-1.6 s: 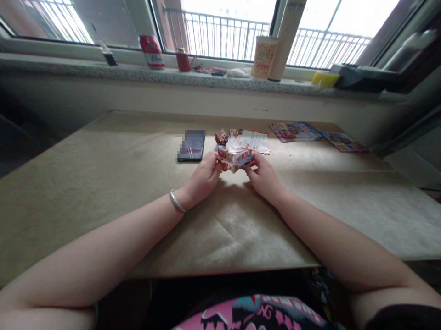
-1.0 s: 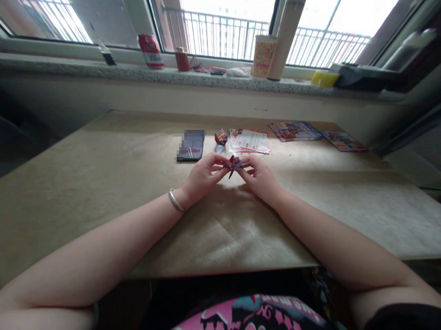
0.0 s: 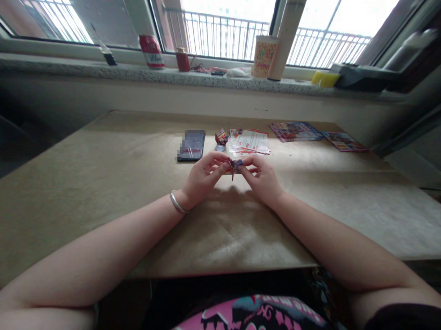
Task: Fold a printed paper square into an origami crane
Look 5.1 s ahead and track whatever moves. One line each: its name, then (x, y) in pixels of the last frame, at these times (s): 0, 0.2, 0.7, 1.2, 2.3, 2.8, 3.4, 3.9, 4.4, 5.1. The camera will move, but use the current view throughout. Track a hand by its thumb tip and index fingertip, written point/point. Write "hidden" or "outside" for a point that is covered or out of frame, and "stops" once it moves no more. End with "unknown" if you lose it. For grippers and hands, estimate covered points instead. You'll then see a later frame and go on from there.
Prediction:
left hand: (229, 166)/(229, 162) (231, 167)/(229, 166) (234, 170)/(231, 170) (232, 170)/(232, 168) (233, 170)/(232, 168) (232, 164)/(231, 164) (233, 170)/(231, 162) (230, 167)/(225, 160) (231, 171)/(230, 160) (231, 177)/(235, 159)
right hand: (238, 168)/(239, 168) (237, 169)/(237, 169) (236, 171)/(237, 171) (234, 173)/(235, 172) (239, 169)/(239, 169) (232, 170)/(233, 165) (234, 169)/(238, 160) (229, 175)/(239, 176) (235, 171)/(233, 165) (236, 174)/(235, 163)

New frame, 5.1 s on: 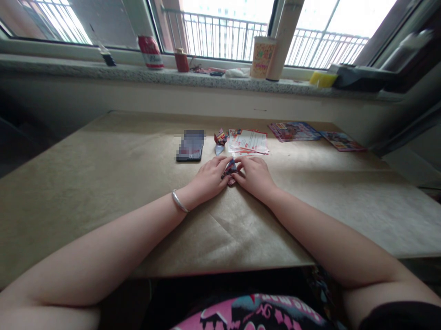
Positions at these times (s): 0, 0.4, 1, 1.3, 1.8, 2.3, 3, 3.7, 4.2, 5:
left hand: (230, 177)/(234, 159) (229, 177)/(234, 166) (233, 182)/(235, 168) (234, 184)/(235, 171) (230, 186)/(232, 179) (227, 181)/(229, 182) (221, 183)/(226, 185) (217, 184)/(228, 184) (224, 182)/(227, 182) (220, 183)/(223, 184)
right hand: (235, 174)/(234, 163) (230, 180)/(233, 172) (230, 183)/(232, 171) (234, 181)/(235, 177) (237, 183)/(229, 185) (236, 188)/(230, 190) (236, 189)/(230, 191) (231, 176)/(227, 168) (231, 177)/(227, 164) (240, 174)/(230, 164)

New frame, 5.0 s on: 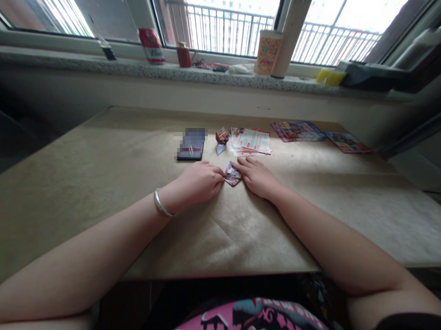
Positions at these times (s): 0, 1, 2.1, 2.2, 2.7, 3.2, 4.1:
left hand: (221, 183)/(224, 185) (237, 181)/(233, 175) (230, 180)/(231, 166) (228, 178)/(230, 168) (228, 177)/(229, 165) (227, 176)/(225, 176) (221, 176)/(221, 181)
right hand: (241, 174)/(232, 163) (237, 173)/(233, 164) (236, 177)/(235, 168) (236, 177)/(235, 166) (235, 176)/(232, 168) (234, 175)/(233, 175) (242, 176)/(234, 178)

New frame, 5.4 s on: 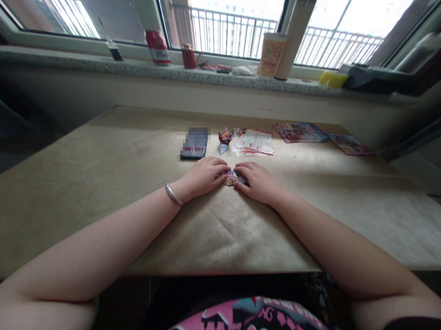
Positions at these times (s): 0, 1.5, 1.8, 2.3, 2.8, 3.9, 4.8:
left hand: (228, 177)/(230, 171) (224, 175)/(232, 179) (231, 178)/(231, 178) (232, 179)/(228, 167) (231, 176)/(230, 175) (228, 178)/(233, 180) (226, 179)/(227, 181)
right hand: (235, 184)/(233, 172) (236, 181)/(233, 182) (239, 176)/(237, 175) (237, 178)/(237, 170) (239, 177)/(237, 175) (246, 178)/(238, 179) (234, 191)/(239, 180)

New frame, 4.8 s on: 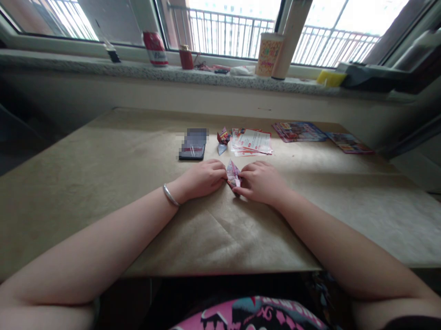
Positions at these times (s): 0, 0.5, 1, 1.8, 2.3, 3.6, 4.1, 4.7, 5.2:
right hand: (233, 191)/(238, 180) (242, 183)/(237, 177) (238, 182)/(235, 180) (236, 181)/(237, 181) (234, 181)/(236, 180) (235, 175)/(241, 179) (236, 174)/(242, 177) stops

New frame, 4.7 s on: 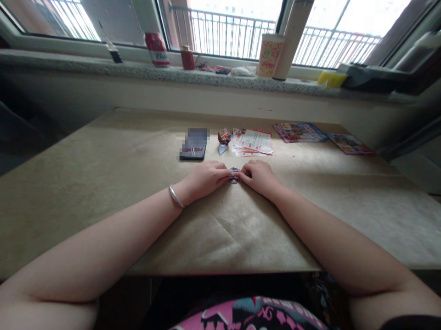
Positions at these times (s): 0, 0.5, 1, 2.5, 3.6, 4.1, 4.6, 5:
left hand: (229, 178)/(232, 178) (231, 178)/(234, 179) (229, 178)/(231, 178) (222, 178)/(227, 181) (222, 182)/(232, 180) (225, 180)/(227, 177) (226, 180)/(229, 182) (227, 182)/(227, 185)
right hand: (237, 175)/(242, 177) (239, 176)/(239, 176) (241, 178)/(239, 179) (246, 179)/(240, 182) (243, 181)/(235, 179) (239, 181)/(234, 177) stops

